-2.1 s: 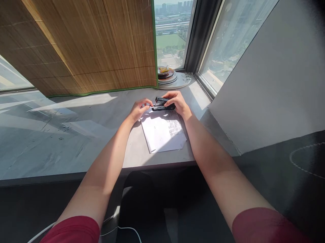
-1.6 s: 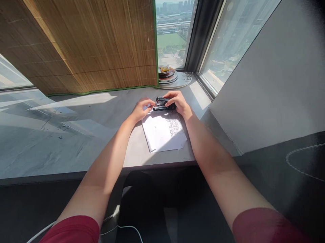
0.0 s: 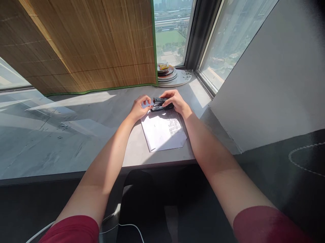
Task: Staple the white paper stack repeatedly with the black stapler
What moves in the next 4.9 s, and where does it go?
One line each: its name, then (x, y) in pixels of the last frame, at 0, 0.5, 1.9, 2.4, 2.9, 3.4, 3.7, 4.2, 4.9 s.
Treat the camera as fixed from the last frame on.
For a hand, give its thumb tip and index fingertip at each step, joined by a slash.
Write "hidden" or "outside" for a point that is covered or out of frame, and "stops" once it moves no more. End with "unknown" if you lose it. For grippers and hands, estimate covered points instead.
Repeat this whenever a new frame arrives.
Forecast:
black stapler: (161, 104) (160, 104) (154, 115) (167, 116) stops
white paper stack: (163, 130) (163, 130) (163, 130) (163, 130) (163, 130) (176, 142) (174, 137) (137, 144) (126, 146)
left hand: (152, 107)/(150, 106) (151, 106)/(148, 106) (135, 104)/(137, 100) (135, 105)/(137, 100) (134, 106)/(136, 101) (98, 128)/(98, 122) (95, 130)/(91, 126) (93, 130)/(90, 125) (92, 130)/(89, 126)
right hand: (163, 104)/(161, 99) (160, 106)/(159, 99) (155, 118)/(156, 112) (184, 97)/(180, 98) (176, 103)/(175, 97) (174, 103)/(173, 97) (172, 102)/(172, 95) (142, 107)/(142, 103) (127, 112)/(129, 102)

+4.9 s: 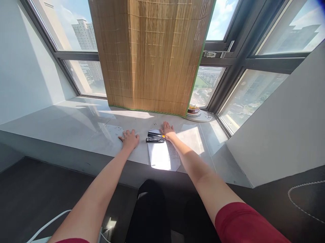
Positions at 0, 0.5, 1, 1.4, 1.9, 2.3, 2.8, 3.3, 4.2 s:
black stapler: (155, 138) (155, 138) (155, 138) (186, 137) (203, 156) (201, 156) (205, 149) (179, 146) (179, 146)
white paper stack: (162, 151) (171, 154) (182, 158) (194, 161) (192, 159) (188, 164) stops
left hand: (136, 134)/(133, 131) (142, 137)/(145, 134) unknown

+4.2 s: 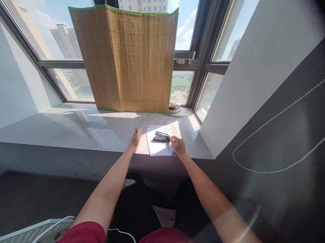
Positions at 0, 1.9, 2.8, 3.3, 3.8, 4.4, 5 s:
black stapler: (161, 137) (146, 137) (158, 139) stops
right hand: (171, 138)/(170, 141) (145, 143)/(141, 142) (150, 135)/(150, 130) (141, 133)/(140, 133) (182, 129)/(182, 129) (178, 134)/(178, 138) (178, 134)/(178, 138)

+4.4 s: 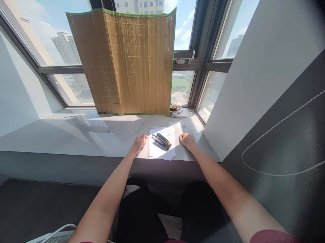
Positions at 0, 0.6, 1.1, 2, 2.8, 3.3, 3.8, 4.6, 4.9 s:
black stapler: (162, 142) (162, 142) (162, 142) (163, 141) (163, 141) (167, 139) (160, 141) (183, 140) (184, 145)
left hand: (146, 133)/(147, 139) (145, 128)/(145, 125) (144, 132)/(146, 131) (151, 139)/(153, 139) (154, 139)/(155, 139) (154, 141)/(154, 141) (155, 142)/(154, 140) (156, 144)/(156, 145) (167, 152)/(168, 147)
right hand: (181, 136)/(181, 140) (181, 136)/(181, 140) (181, 136)/(181, 140) (166, 144)/(166, 142) (167, 144)/(167, 143) (170, 140)/(169, 137) (164, 141)/(162, 138) (185, 142)/(184, 138) (188, 146)/(185, 142)

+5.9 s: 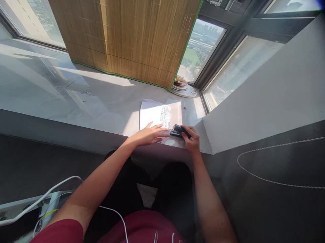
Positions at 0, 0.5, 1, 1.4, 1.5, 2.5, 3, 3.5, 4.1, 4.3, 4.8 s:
black stapler: (179, 132) (175, 133) (167, 132) (166, 132) (166, 132) (183, 120) (167, 120) (142, 115) stops
white paper stack: (155, 120) (155, 120) (155, 120) (156, 120) (156, 120) (155, 122) (163, 124) (163, 124) (163, 125) (141, 120) (136, 120)
left hand: (162, 139)/(170, 138) (162, 142)/(170, 139) (160, 147)/(169, 138) (160, 146)/(168, 138) (159, 146)/(168, 138) (158, 129)/(159, 132) (123, 113)/(118, 107) (122, 114)/(119, 108) (122, 114)/(119, 108) (120, 112)/(118, 108) (117, 111)/(117, 108)
right hand: (183, 132)/(179, 126) (178, 134)/(174, 127) (173, 134)/(165, 126) (173, 135)/(164, 127) (173, 135)/(164, 127) (179, 122)/(182, 119) (168, 125)/(168, 120) (193, 111)/(189, 111) (164, 110)/(166, 106) (144, 105)/(148, 100) (139, 105)/(141, 99)

